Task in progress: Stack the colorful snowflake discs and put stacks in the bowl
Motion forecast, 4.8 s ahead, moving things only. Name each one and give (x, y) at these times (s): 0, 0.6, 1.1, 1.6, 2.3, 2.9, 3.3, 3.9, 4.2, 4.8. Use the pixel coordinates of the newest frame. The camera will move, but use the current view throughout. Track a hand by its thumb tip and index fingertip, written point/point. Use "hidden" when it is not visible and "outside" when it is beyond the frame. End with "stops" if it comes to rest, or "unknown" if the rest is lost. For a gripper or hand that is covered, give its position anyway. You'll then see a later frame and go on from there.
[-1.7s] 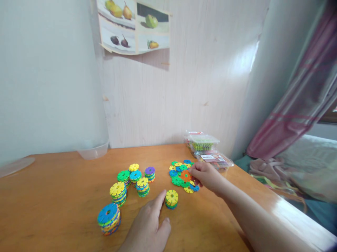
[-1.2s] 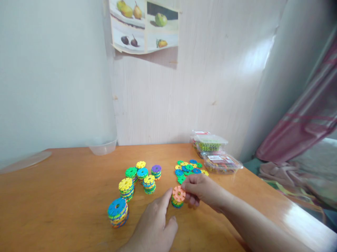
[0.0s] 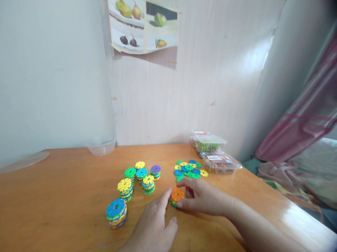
green snowflake disc: (182, 180) (182, 180) (184, 179) (184, 178) (178, 194) (178, 194) (178, 194) (178, 194) hidden hidden
green snowflake disc: hidden hidden hidden hidden (185, 182) (185, 182) (186, 181) (187, 177) (181, 188) (177, 194)
right hand: (181, 204)/(179, 191) (184, 185)/(186, 177) (185, 183)/(187, 181) (184, 184)/(186, 180) (186, 187)/(185, 184) (187, 186)/(185, 186) (186, 186)/(189, 181) (188, 177)/(194, 185) (182, 189)/(182, 187) (187, 189)/(183, 185)

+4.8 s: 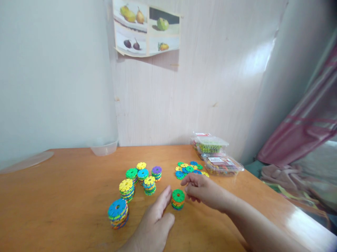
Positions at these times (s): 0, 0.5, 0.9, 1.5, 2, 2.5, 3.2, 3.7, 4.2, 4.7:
green snowflake disc: (192, 187) (192, 186) (188, 182) (178, 196) (178, 196) (178, 196) hidden hidden hidden hidden
yellow snowflake disc: hidden hidden hidden (201, 185) (201, 184) (187, 185) (178, 194) (178, 194) hidden hidden
blue snowflake disc: hidden hidden hidden (203, 190) hidden hidden (201, 187) (191, 182) (179, 194) (179, 194)
right hand: (188, 190)/(184, 187) (194, 191)/(196, 188) (190, 180)/(192, 184) (199, 180)/(200, 182) (201, 186)/(204, 184) (191, 181)/(193, 184) (204, 190)/(205, 184) (193, 180)/(196, 182) (192, 183)/(193, 184) (195, 186)/(199, 185)

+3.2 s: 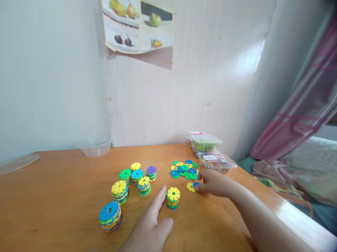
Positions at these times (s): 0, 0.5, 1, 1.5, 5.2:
blue snowflake disc: (196, 185) (186, 181) (175, 193) (175, 193) hidden
yellow snowflake disc: (191, 187) (191, 187) (191, 187) (190, 185) (156, 177)
right hand: (199, 188)/(200, 183) (188, 179)/(191, 181) (187, 182)/(188, 183) (190, 185)/(194, 183) (174, 174)/(174, 169)

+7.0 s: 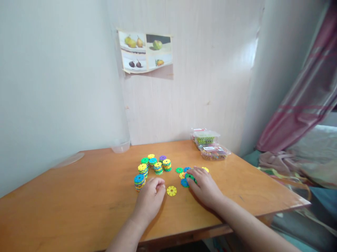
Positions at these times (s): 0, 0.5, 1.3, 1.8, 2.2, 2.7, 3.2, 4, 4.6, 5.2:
green snowflake disc: (190, 178) (189, 177) (171, 191) (171, 191) (171, 191) (171, 191) (171, 191) hidden hidden hidden
blue snowflake disc: hidden hidden hidden (189, 177) (188, 177) (188, 177) (180, 183) (173, 191) (173, 191) hidden
blue snowflake disc: hidden hidden hidden hidden hidden hidden hidden (189, 178) (184, 179) (172, 190)
left hand: (163, 185)/(166, 185) (167, 199)/(169, 187) (165, 201)/(167, 184) stops
right hand: (189, 180)/(186, 175) (188, 180)/(190, 175) (178, 187)/(178, 180) (190, 182)/(190, 175) (190, 180)/(192, 176) (189, 181)/(191, 174) (183, 188)/(182, 180) (191, 179)/(191, 173) (185, 183)/(185, 178) (175, 196)/(176, 191)

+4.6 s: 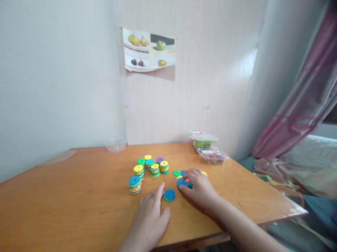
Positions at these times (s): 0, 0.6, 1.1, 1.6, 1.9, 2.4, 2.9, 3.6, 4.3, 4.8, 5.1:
blue snowflake disc: (182, 183) (169, 194) (169, 194) (169, 194) (169, 194) (169, 194) (169, 194) hidden hidden hidden hidden
orange snowflake disc: (187, 181) (187, 181) (187, 181) (185, 180) (185, 180) (185, 180) (177, 185) (169, 193) (169, 193) (169, 193) hidden
light blue snowflake disc: hidden hidden hidden hidden hidden hidden hidden (189, 183) (189, 182) (177, 187) (169, 193)
right hand: (183, 186)/(183, 182) (172, 201)/(173, 195) (191, 179)/(188, 176) (184, 183)/(188, 180) (186, 183)/(188, 180) (185, 182)/(188, 180) (178, 188)/(180, 183) (187, 187)/(187, 181) (189, 185)/(190, 182) (180, 180)/(181, 187) (175, 184)/(175, 191)

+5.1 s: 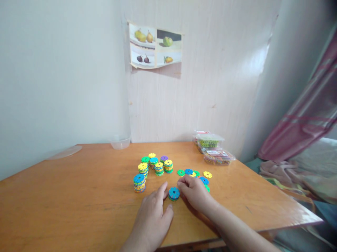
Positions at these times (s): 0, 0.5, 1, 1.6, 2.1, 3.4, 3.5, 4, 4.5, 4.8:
blue snowflake disc: (189, 187) (190, 187) (181, 189) (175, 193) (175, 193) hidden hidden hidden hidden hidden
green snowflake disc: hidden (186, 187) (186, 188) (185, 189) hidden (173, 191) stops
blue snowflake disc: (204, 181) (204, 181) (204, 181) (204, 181) (204, 181) (204, 181) (204, 181) (204, 179) (195, 177) (177, 188)
right hand: (180, 183)/(179, 190) (189, 190)/(189, 187) (182, 183)/(182, 188) (188, 187)/(190, 189) (188, 182)/(192, 190) (206, 177)/(202, 176) (208, 179)/(207, 179) (203, 181)/(206, 182) (200, 174)/(201, 181) (180, 184)/(182, 190)

